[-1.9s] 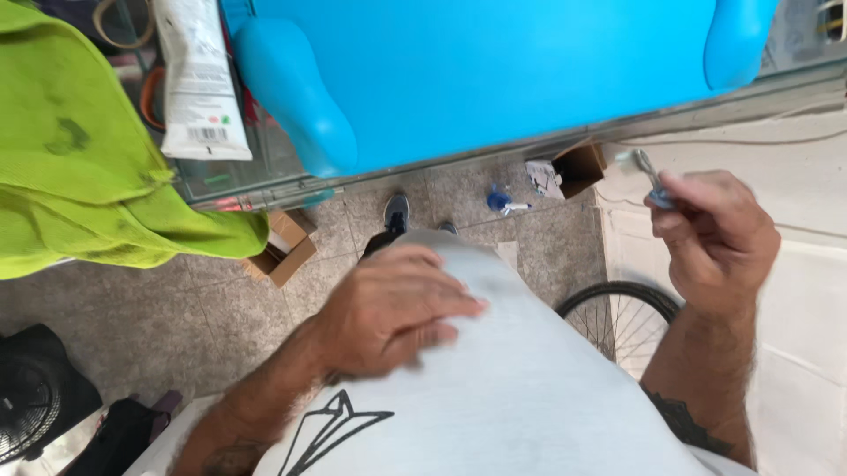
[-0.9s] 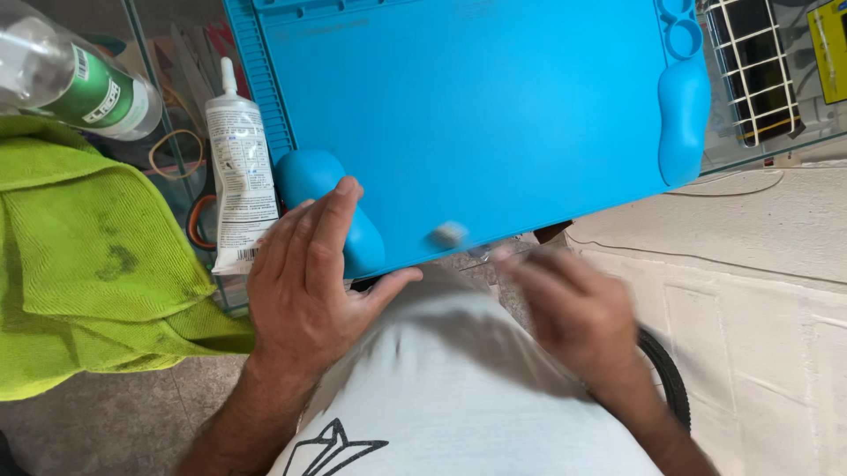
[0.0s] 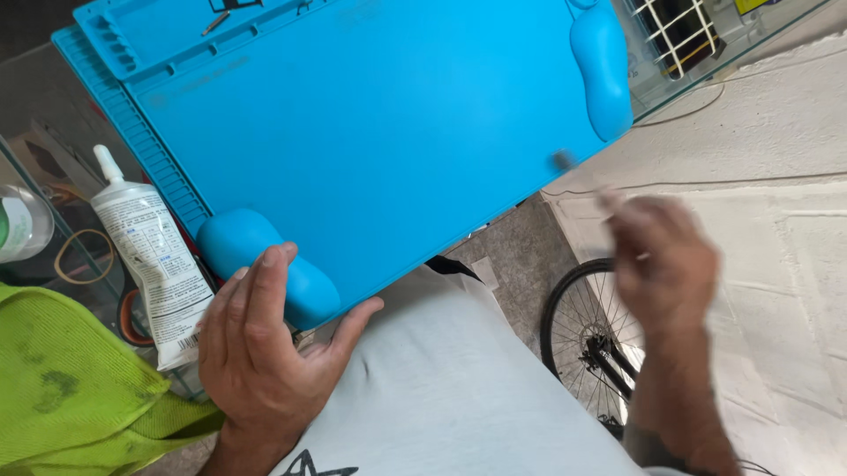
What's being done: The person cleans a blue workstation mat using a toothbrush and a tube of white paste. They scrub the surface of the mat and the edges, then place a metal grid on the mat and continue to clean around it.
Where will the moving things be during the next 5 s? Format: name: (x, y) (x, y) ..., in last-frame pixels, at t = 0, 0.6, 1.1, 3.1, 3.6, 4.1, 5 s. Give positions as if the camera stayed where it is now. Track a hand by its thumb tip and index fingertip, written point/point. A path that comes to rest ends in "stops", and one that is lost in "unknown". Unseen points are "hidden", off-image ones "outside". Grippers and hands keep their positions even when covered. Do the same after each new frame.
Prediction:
blue and clear toothbrush: (606, 201) (592, 174) (573, 86) (501, 25) (495, 31) (489, 36) outside
left hand: (386, 304)/(277, 259) (389, 296)/(304, 248) (317, 264)/(290, 226) outside outside outside (404, 249)/(388, 236)
right hand: (604, 229)/(589, 208) (613, 203)/(603, 178) (587, 127)/(563, 93) (531, 69)/(516, 33) (527, 73)/(515, 38) (524, 77)/(513, 43) outside

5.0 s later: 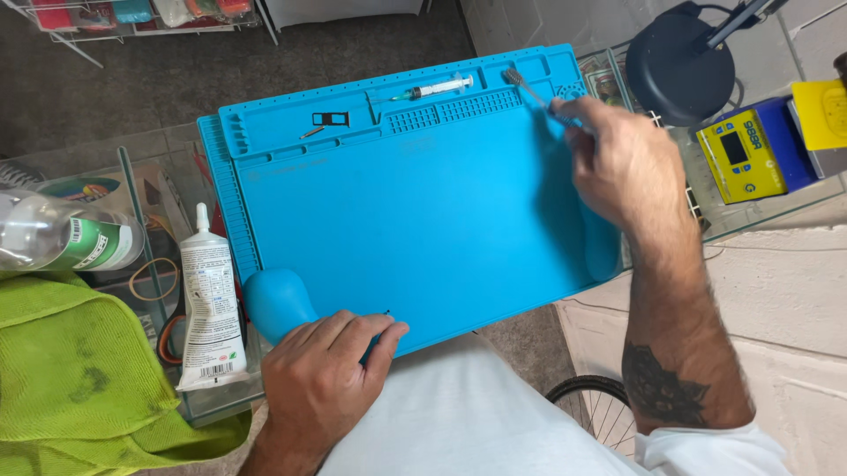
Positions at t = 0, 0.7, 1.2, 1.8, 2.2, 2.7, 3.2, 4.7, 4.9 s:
blue and clear toothbrush: (553, 110) (591, 79) (569, 109) (547, 89) (545, 96) (565, 85) (602, 79) (618, 180) (627, 181)
right hand: (577, 131)/(557, 108) (608, 104)/(598, 83) (587, 133)/(569, 106) (564, 112)/(549, 78) (561, 120)/(549, 86) (578, 109)/(567, 79) (609, 104)/(606, 71) (633, 205)/(621, 183) (651, 208)/(630, 188)

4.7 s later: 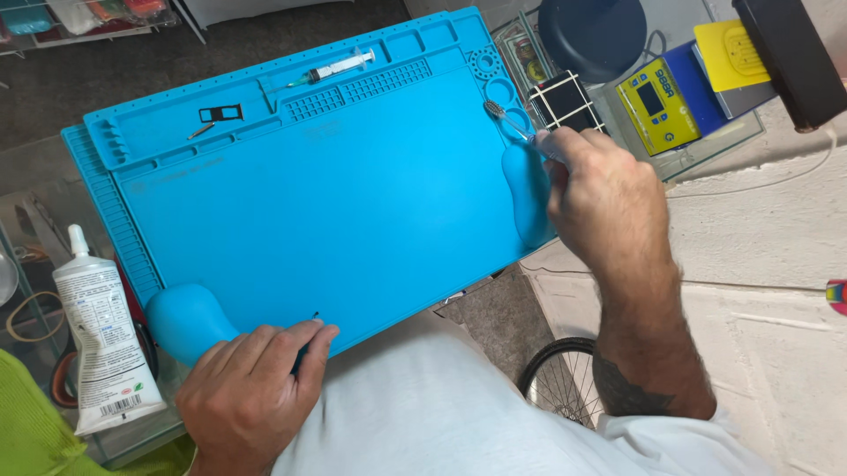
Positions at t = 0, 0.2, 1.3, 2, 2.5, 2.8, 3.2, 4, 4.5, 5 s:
blue and clear toothbrush: (536, 141) (544, 141) (531, 101) (534, 98) (540, 88) (536, 87) (523, 77) (564, 108) (561, 118) (565, 89)
left hand: (334, 337)/(319, 325) (333, 337)/(318, 320) (330, 328)/(315, 317) (330, 327)/(313, 316) (329, 331)/(312, 314) (328, 328)/(312, 314) (328, 328)/(311, 312) (327, 330)/(309, 314) (327, 319)/(309, 309) (329, 317)/(309, 316)
right hand: (554, 166)/(540, 144) (570, 167)/(550, 149) (554, 122)/(540, 102) (559, 126)/(547, 109) (561, 112)/(549, 94) (556, 108)/(546, 92) (539, 97)/(529, 78) (586, 137)/(577, 112) (597, 142)/(584, 114) (624, 103)/(590, 98)

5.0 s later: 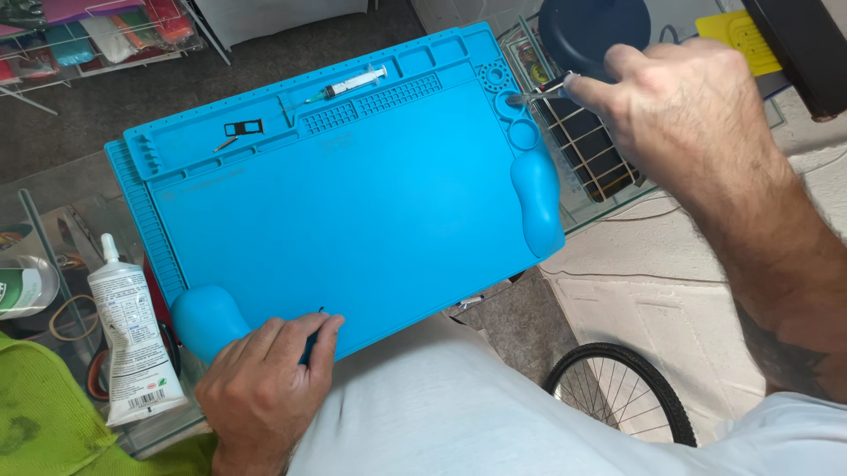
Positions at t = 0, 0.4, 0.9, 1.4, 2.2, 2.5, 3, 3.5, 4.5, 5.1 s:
blue and clear toothbrush: (566, 90) (604, 114) (584, 111) (580, 115) (584, 180) (566, 181) (566, 185) (571, 180) (575, 159) (580, 135)
right hand: (627, 100)/(592, 97) (661, 123)/(626, 102) (639, 99)/(598, 111) (631, 102)/(593, 117) (598, 211)/(593, 176) (573, 204)/(567, 179) (572, 207)/(566, 184) (581, 207)/(572, 183) (607, 174)/(580, 157) (642, 126)/(594, 123)

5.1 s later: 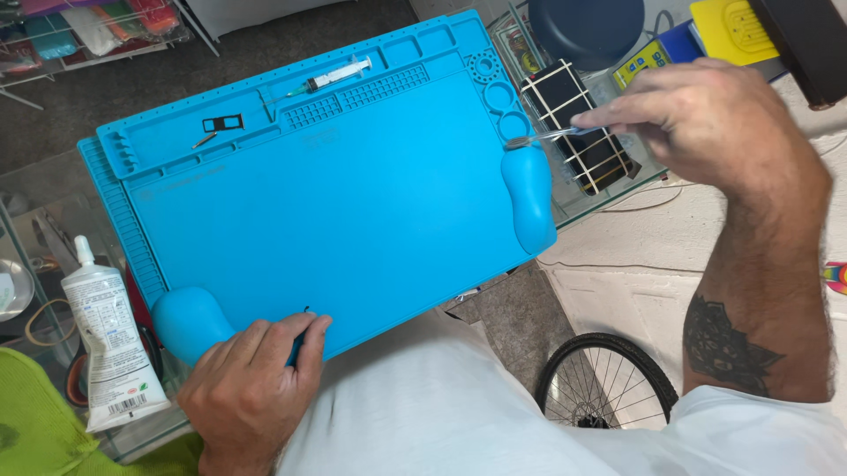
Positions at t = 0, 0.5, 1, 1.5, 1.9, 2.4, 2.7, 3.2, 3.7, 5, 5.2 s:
blue and clear toothbrush: (572, 131) (557, 126) (479, 220) (331, 323) (333, 321) (339, 318) (354, 312) (357, 309) (360, 309) (464, 165) (464, 165)
black phone wrapped in rubber bands: (577, 127) (577, 127) (577, 127) (577, 127) (577, 127) (571, 119) (575, 110) (310, 162) (304, 173) stops
left hand: (328, 329)/(309, 314) (330, 325)/(311, 315) (328, 326)/(302, 306) (328, 331)/(314, 314) (332, 333)/(316, 317) (333, 335)/(317, 318) (333, 336)/(315, 317) (328, 336)/(308, 319) (328, 334)/(309, 318) (304, 361)/(329, 343) (336, 373)/(341, 374)
right hand: (634, 122)/(586, 119) (610, 109)/(567, 118) (515, 221)/(492, 198) (359, 331)/(356, 313) (590, 149)/(632, 112) (551, 153)/(607, 108) (563, 150)/(599, 99) (339, 204)/(296, 117) (332, 212)/(284, 132) (406, 306)/(406, 298) (374, 371)/(364, 343)

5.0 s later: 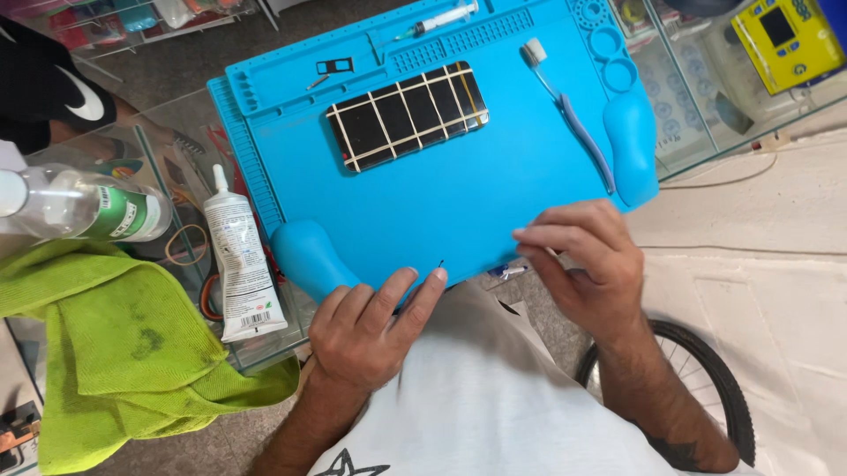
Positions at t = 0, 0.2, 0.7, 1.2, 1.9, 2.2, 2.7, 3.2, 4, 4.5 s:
left hand: (418, 291)/(442, 275) (448, 305)/(457, 303) (509, 354)/(528, 348) (412, 395)/(404, 390) (416, 330)/(421, 330) (438, 310)/(452, 299) (410, 316)/(409, 301) (414, 303)/(398, 312) (442, 327)/(446, 317) (438, 371)/(437, 359)
right hand: (517, 245)/(520, 236) (485, 305)/(475, 278) (568, 305)/(566, 302) (810, 306)/(827, 343) (716, 231)/(714, 223) (726, 183)/(729, 195) (663, 22)/outside (700, 126)/(699, 132) (607, 253)/(604, 252) (623, 248)/(619, 261)

